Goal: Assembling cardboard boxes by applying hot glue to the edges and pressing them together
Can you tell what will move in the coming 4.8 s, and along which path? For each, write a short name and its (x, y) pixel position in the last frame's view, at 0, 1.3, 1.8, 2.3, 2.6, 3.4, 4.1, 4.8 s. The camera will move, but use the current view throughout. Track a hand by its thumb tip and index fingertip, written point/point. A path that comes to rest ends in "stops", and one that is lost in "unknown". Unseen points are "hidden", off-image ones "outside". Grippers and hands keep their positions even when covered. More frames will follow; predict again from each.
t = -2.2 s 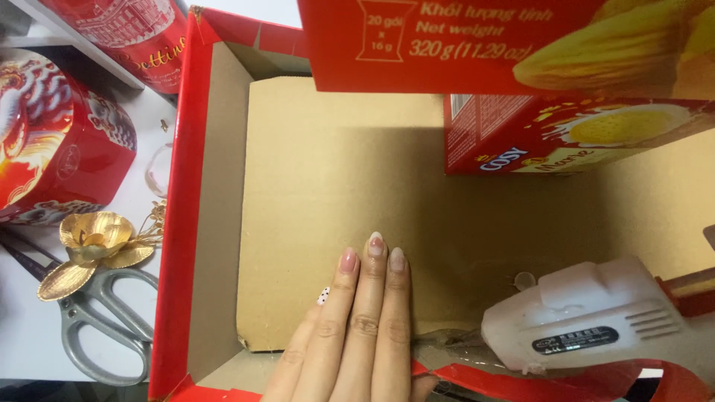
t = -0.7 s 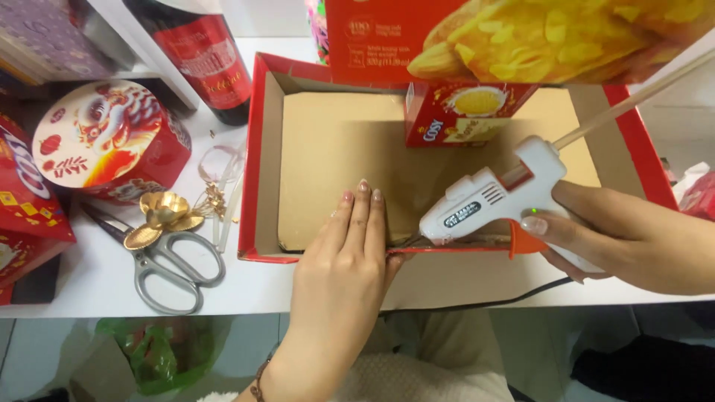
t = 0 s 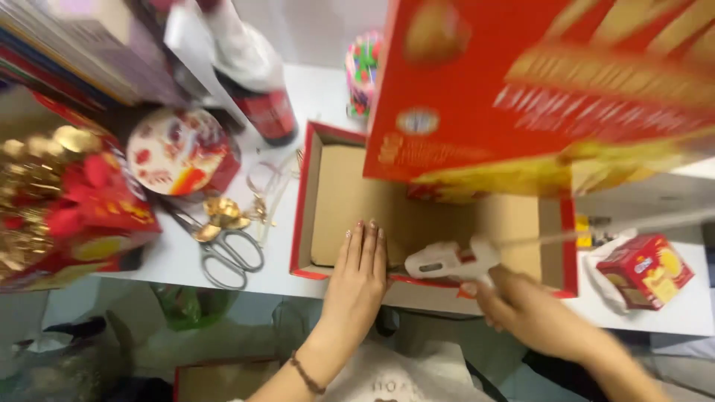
white hot glue gun: (460, 264) (497, 275) (495, 286) (502, 291) (499, 276) (488, 276) (489, 278) (503, 283)
left hand: (390, 274)/(380, 231) (395, 297)/(385, 249) (406, 299)/(383, 248) (406, 287)/(381, 249) (401, 285)/(382, 248) (402, 286)/(382, 250) (398, 288)/(382, 249) (403, 291)/(383, 250)
right hand: (473, 288)/(494, 312) (497, 301)/(521, 344) (501, 322)/(515, 339) (507, 324)/(528, 341) (503, 304)/(544, 336) (490, 305)/(516, 341) (487, 305)/(523, 340) (504, 310)/(536, 347)

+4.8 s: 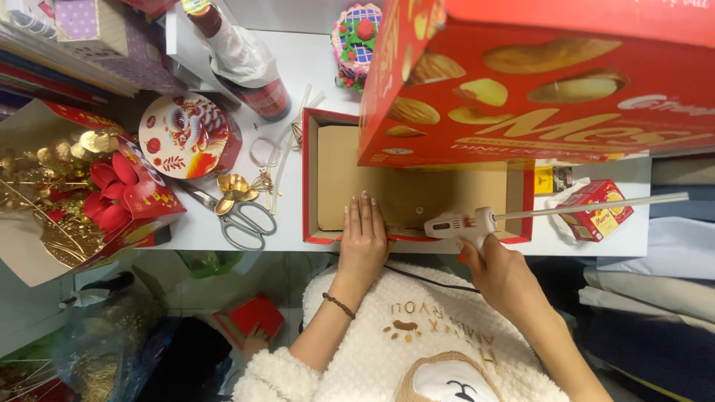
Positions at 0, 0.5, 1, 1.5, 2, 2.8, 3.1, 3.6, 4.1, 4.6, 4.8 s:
right hand: (465, 247)/(485, 271) (452, 246)/(474, 267) (452, 243)/(472, 260) (453, 244)/(478, 266) (459, 243)/(480, 266) (462, 241)/(481, 265) (468, 242)/(485, 265) (468, 240)/(486, 265) (464, 243)/(485, 268) (456, 245)/(477, 268) (455, 247)/(477, 269)

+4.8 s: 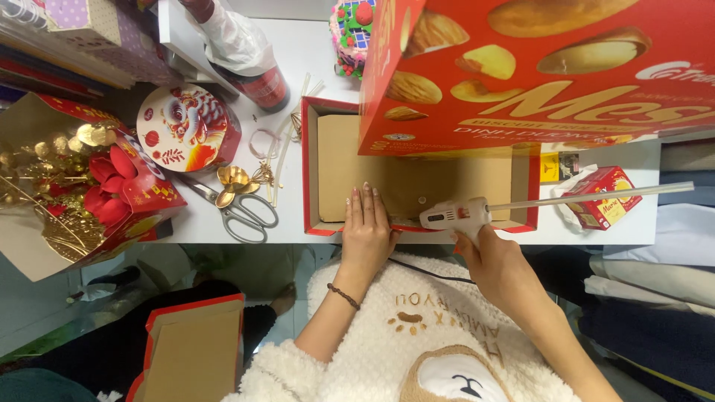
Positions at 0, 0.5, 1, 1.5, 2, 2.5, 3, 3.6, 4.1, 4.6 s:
white hot glue gun: (461, 214) (460, 216) (459, 216) (458, 215) (458, 214) (457, 214) (430, 227) (474, 211) (463, 215) (469, 214)
right hand: (459, 236)/(481, 259) (456, 237)/(478, 259) (453, 236)/(478, 260) (454, 236)/(477, 261) (452, 237)/(477, 261) (451, 234)/(476, 259) (429, 248)/(451, 266) (469, 234)/(487, 259) (461, 241)/(480, 262) (464, 237)/(487, 255)

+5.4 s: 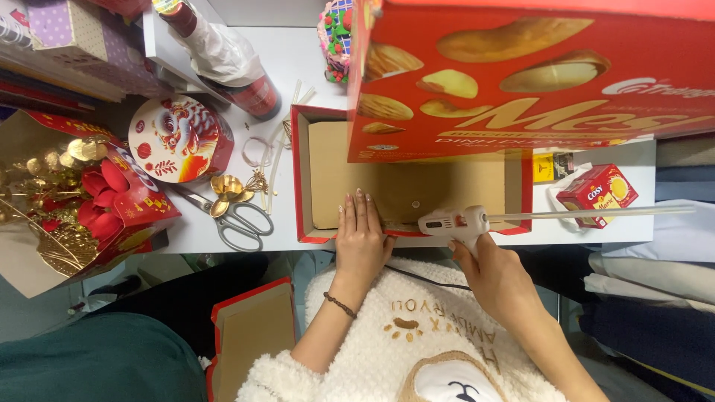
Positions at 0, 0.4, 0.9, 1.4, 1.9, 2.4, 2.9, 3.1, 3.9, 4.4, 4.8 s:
white hot glue gun: (460, 223) (468, 219) (487, 222) (473, 215) (462, 215) (456, 217) (461, 218) (462, 218) (452, 227) (452, 216) (455, 217)
left hand: (391, 234)/(369, 197) (390, 236)/(370, 197) (390, 234)/(369, 196) (391, 232)/(370, 197) (394, 230)/(371, 197) (394, 229)/(370, 196) (376, 232)/(365, 191) (381, 229)/(357, 187) (378, 227)/(362, 192) stops
right hand: (452, 248)/(476, 266) (466, 238)/(487, 261) (485, 241)/(500, 270) (475, 234)/(482, 261) (463, 235)/(475, 261) (458, 239)/(472, 264) (466, 239)/(480, 259) (465, 240)/(483, 257) (452, 254)/(470, 269) (456, 239)/(474, 255) (458, 237)/(474, 258)

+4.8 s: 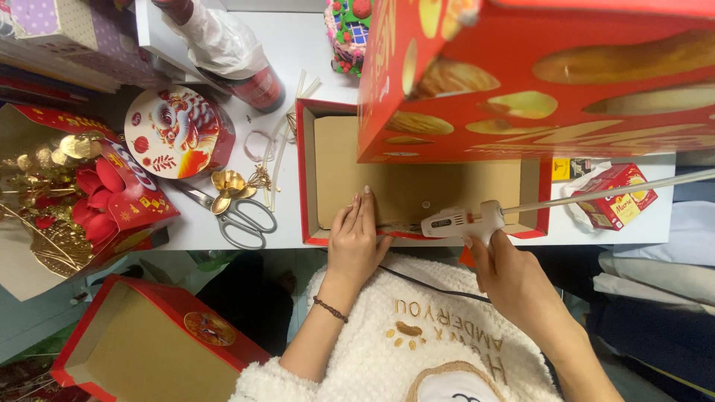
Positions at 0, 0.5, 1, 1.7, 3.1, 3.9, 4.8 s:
right hand: (473, 244)/(489, 265) (475, 243)/(490, 271) (479, 240)/(494, 268) (465, 258)/(478, 250) (466, 253)/(477, 255) (477, 256)/(497, 268) (466, 250)/(479, 251)

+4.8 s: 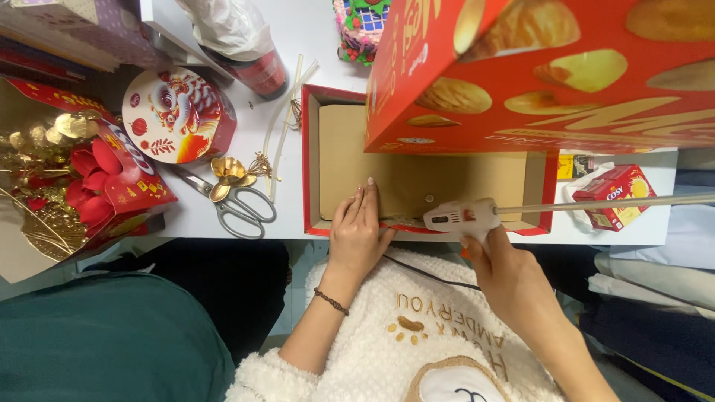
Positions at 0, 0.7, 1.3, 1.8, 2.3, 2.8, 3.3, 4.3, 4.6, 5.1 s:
white hot glue gun: (468, 218) (455, 219) (451, 218) (455, 216) (440, 218) stops
right hand: (471, 244)/(484, 245) (458, 244)/(477, 244) (462, 239)/(478, 236) (471, 240)/(488, 237) (451, 238)/(466, 236) (450, 234)/(467, 237) (451, 233)/(469, 236) (443, 234)/(462, 236) (444, 234)/(462, 236) (445, 232)/(460, 230)

